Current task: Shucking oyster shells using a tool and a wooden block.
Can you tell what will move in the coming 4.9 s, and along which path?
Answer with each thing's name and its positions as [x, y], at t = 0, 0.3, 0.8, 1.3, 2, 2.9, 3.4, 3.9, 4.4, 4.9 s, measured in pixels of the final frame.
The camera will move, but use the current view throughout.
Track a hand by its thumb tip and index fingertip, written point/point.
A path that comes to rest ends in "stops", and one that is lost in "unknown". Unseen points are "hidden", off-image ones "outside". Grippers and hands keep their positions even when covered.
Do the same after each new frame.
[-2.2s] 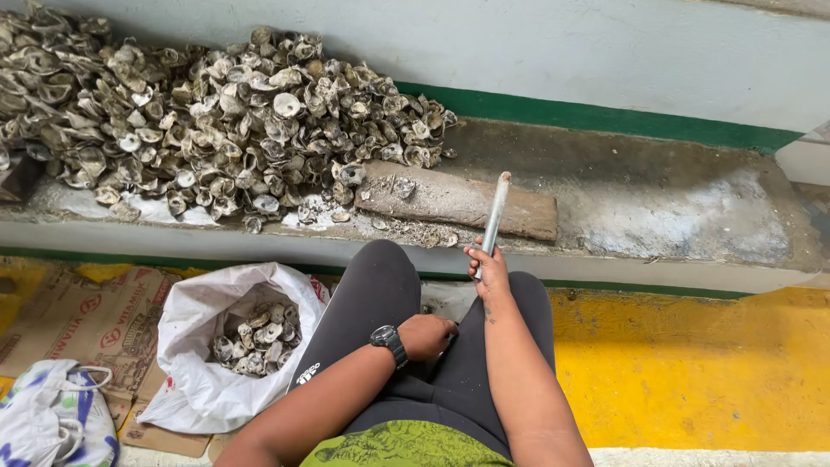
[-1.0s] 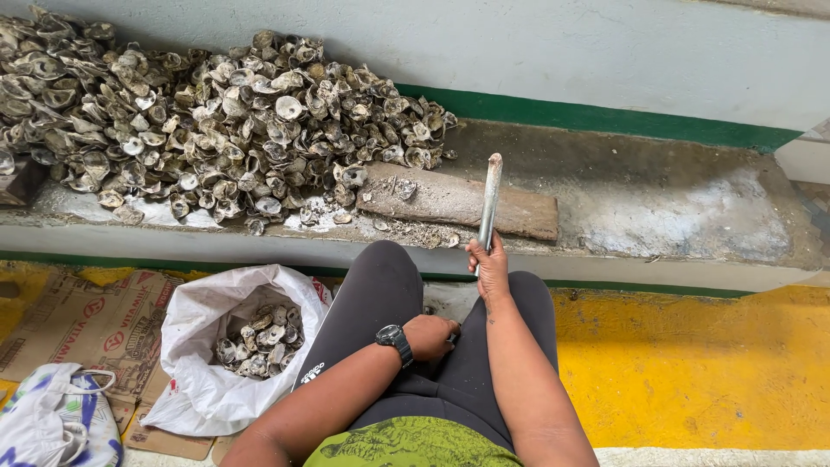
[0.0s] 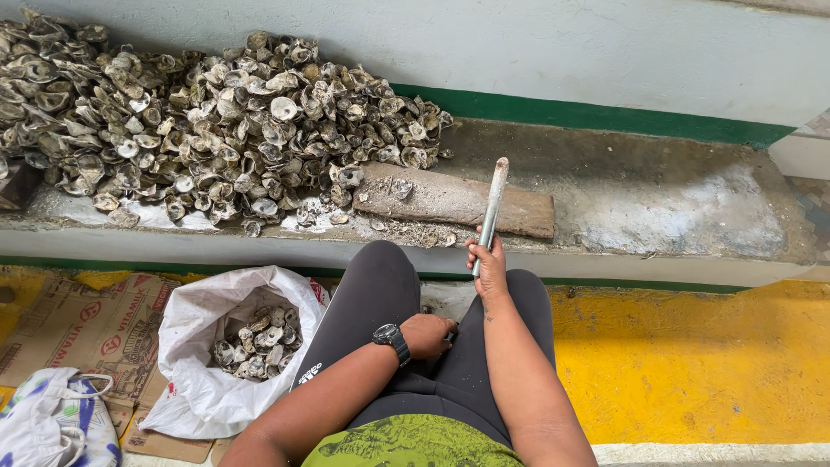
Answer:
silver metal pipe: [490, 215] [487, 216] [494, 214] [484, 196] [456, 212] [448, 214] [447, 214] [443, 214] [436, 217] [446, 216]
thin metal nail: hidden [433, 288] [392, 224] hidden hidden [406, 175] [404, 187] [416, 187] [422, 190] [428, 194]
left hand: [445, 346]/[454, 331] [438, 310]/[447, 301] [410, 226]/[407, 226] [378, 190]/[378, 184] [379, 211]/[376, 204] [402, 185]/[399, 187] [407, 184]/[408, 181] [418, 189]/[417, 184] [423, 190]/[425, 185] [425, 186]/[426, 181]
right hand: [471, 244]/[479, 227] [481, 236]/[474, 229] [469, 234]/[477, 228] [470, 213]/[470, 212] [443, 226]/[444, 227] [443, 224]/[439, 227] [442, 223]/[437, 226] [439, 224]/[435, 228] [427, 233]/[428, 234] [439, 227]/[438, 233]

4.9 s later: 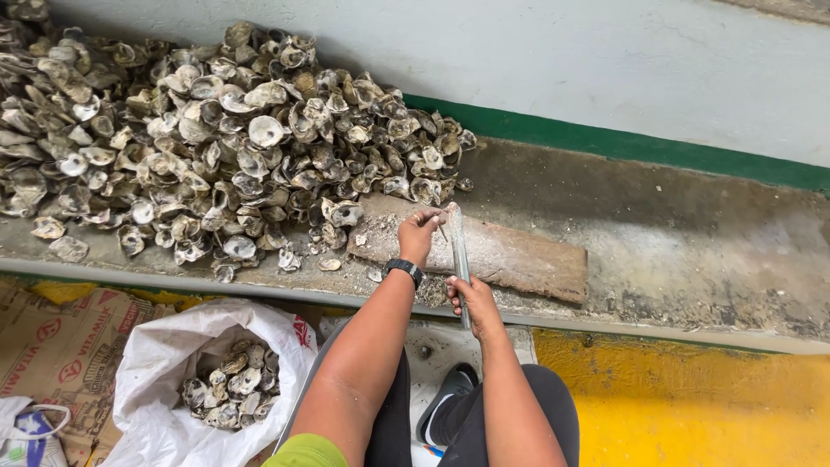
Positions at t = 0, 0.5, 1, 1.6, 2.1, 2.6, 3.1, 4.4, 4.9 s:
silver metal pipe: [460, 263] [501, 255] [502, 254] [483, 253] [457, 245] [448, 251] [487, 243] [469, 262] [468, 261]
thin metal nail: [441, 228] [478, 252] [480, 253] hidden hidden hidden [439, 209] [447, 211] [443, 206]
left hand: [438, 218]/[440, 212] [476, 239]/[479, 238] [477, 243]/[482, 234] [440, 216]/[443, 223] [446, 216]/[451, 219] [429, 202]/[452, 205] [444, 212]/[444, 201] [444, 213]/[445, 207] [434, 200]/[441, 205]
right hand: [451, 279]/[448, 282] [487, 261]/[481, 266] [486, 261]/[484, 266] [474, 259]/[470, 254] [452, 279]/[464, 245] [463, 266]/[464, 259] [473, 261]/[472, 259] [462, 268]/[456, 272] [461, 267]/[454, 272]

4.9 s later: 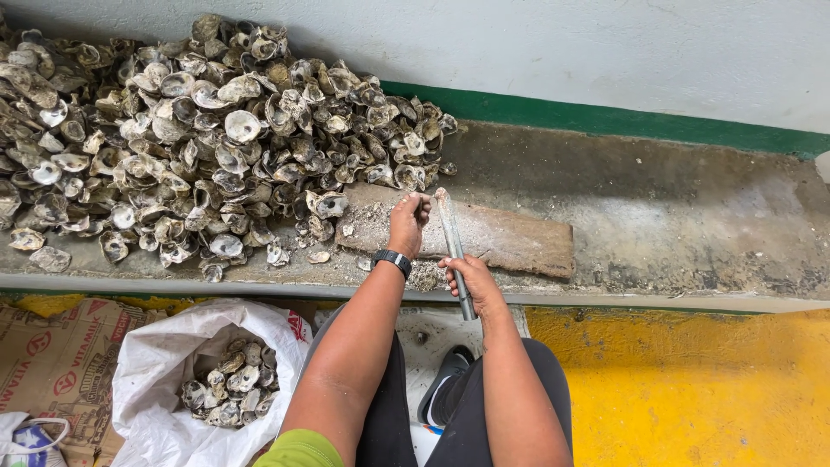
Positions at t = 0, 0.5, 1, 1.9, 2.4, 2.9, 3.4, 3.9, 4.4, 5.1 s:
silver metal pipe: [455, 253] [455, 252] [466, 245] [449, 287] [443, 287] [451, 287] [449, 287] [450, 285] [451, 283] [451, 295]
thin metal nail: [427, 198] hidden hidden [424, 223] [428, 223] [431, 224] [428, 233] [430, 231] [431, 230] [436, 248]
left hand: [417, 193]/[425, 198] [429, 192]/[424, 198] [418, 195]/[418, 206] [417, 226]/[424, 220] [427, 227]/[432, 218] [426, 233]/[431, 222] [433, 237]/[432, 230] [429, 234]/[429, 222] stops
right hand: [448, 259]/[442, 265] [448, 260]/[447, 264] [456, 251]/[447, 237] [441, 286]/[436, 287] [432, 291]/[428, 285] [440, 279]/[446, 261] [437, 283]/[444, 264] [441, 281]/[445, 259] [440, 281]/[445, 260] [446, 270]/[442, 266]

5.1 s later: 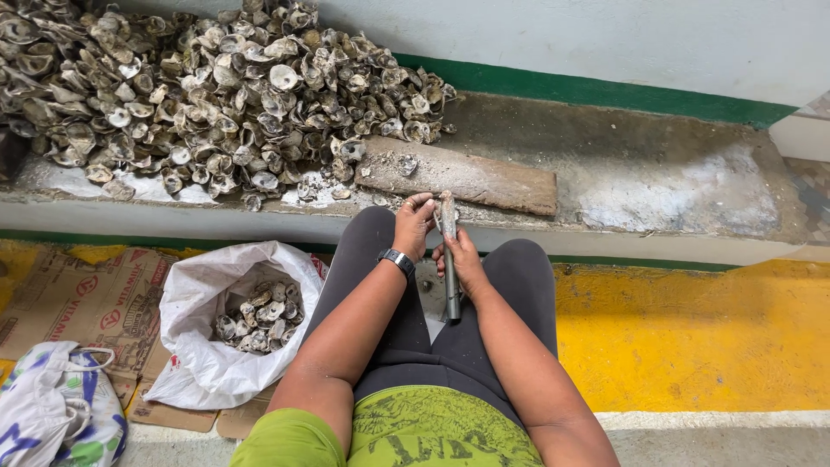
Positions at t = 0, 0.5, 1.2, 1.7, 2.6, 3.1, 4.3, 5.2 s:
silver metal pipe: [450, 257] [452, 254] [465, 240] [463, 239] [465, 237] [465, 235] [466, 229] [459, 223]
thin metal nail: [436, 218] [440, 229] [450, 221] [456, 216] [459, 214] [456, 212] [450, 189] hidden
left hand: [432, 201]/[429, 196] [439, 214]/[436, 217] [383, 186]/[385, 191] [396, 206]/[381, 194] [426, 192]/[426, 189] [456, 202]/[459, 201] [453, 186]/[452, 176] [450, 180]/[447, 178]
right hand: [446, 234]/[442, 233] [446, 229]/[442, 230] [464, 222]/[460, 218] [462, 215]/[458, 215] [458, 221]/[460, 218] [458, 219]/[461, 217] [471, 203]/[462, 202] [459, 198]/[453, 196]

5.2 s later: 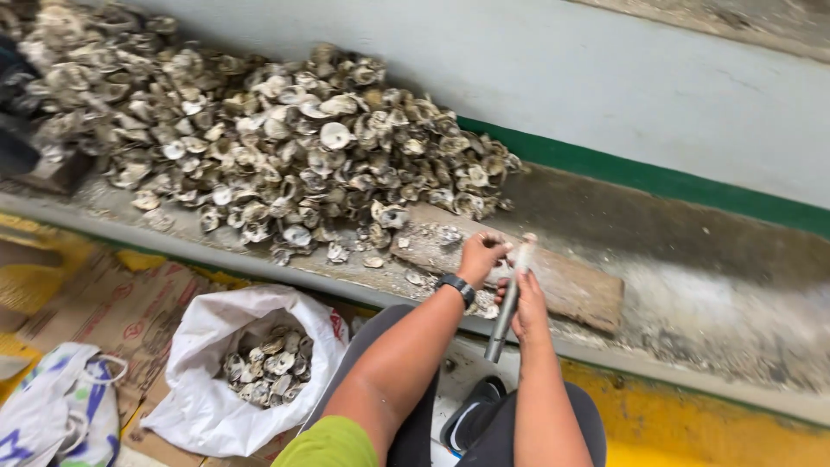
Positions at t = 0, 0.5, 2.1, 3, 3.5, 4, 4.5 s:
silver metal pipe: [511, 297] [514, 299] [503, 296] [509, 281] [505, 284] [500, 284] [506, 279]
right hand: [516, 270]/[509, 264] [511, 271]/[511, 274] [507, 266]/[509, 271] [536, 257]/[515, 259] [517, 252]/[510, 259] [525, 256]/[507, 258] [529, 258]/[511, 256]

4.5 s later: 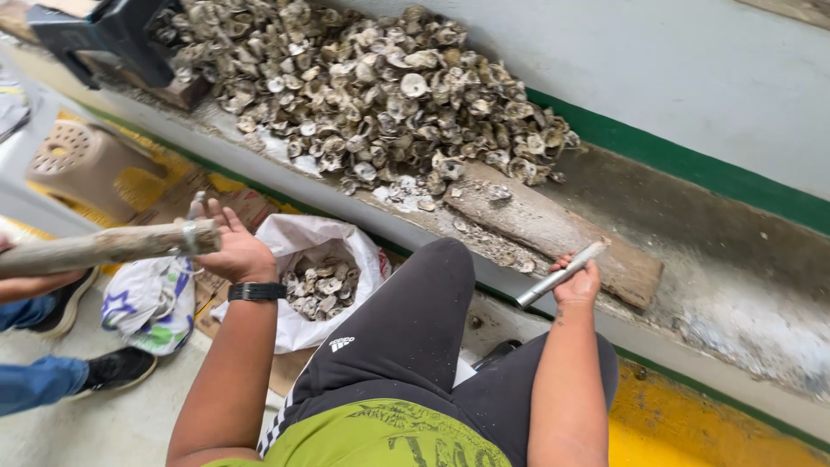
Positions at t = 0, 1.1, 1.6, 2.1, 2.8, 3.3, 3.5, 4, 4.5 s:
silver metal pipe: [563, 274] [555, 278] [670, 294] [665, 292] [679, 316] [716, 343] [724, 349] [728, 326] [708, 303]
wooden stick tool with metal clamp and spike: [104, 248] [380, 146] [462, 160] [476, 160] [500, 191] [495, 200] [491, 199] [520, 216] [548, 216]
left hand: [180, 235]/[188, 201] [344, 180]/[384, 173] [448, 180]/[484, 179] [472, 178]/[487, 191] [502, 208]/[511, 208] [483, 193]/[513, 210] [483, 198]/[509, 209] [505, 220]/[503, 218] [472, 164]/[490, 184]
right hand: [592, 257]/[573, 251] [583, 252]/[562, 252] [716, 291]/[692, 273] [678, 269]/[666, 273] [672, 319]/[690, 322] [719, 347]/[730, 349] [712, 354]/[741, 357] [706, 317]/[764, 319] [542, 248]/[551, 243]

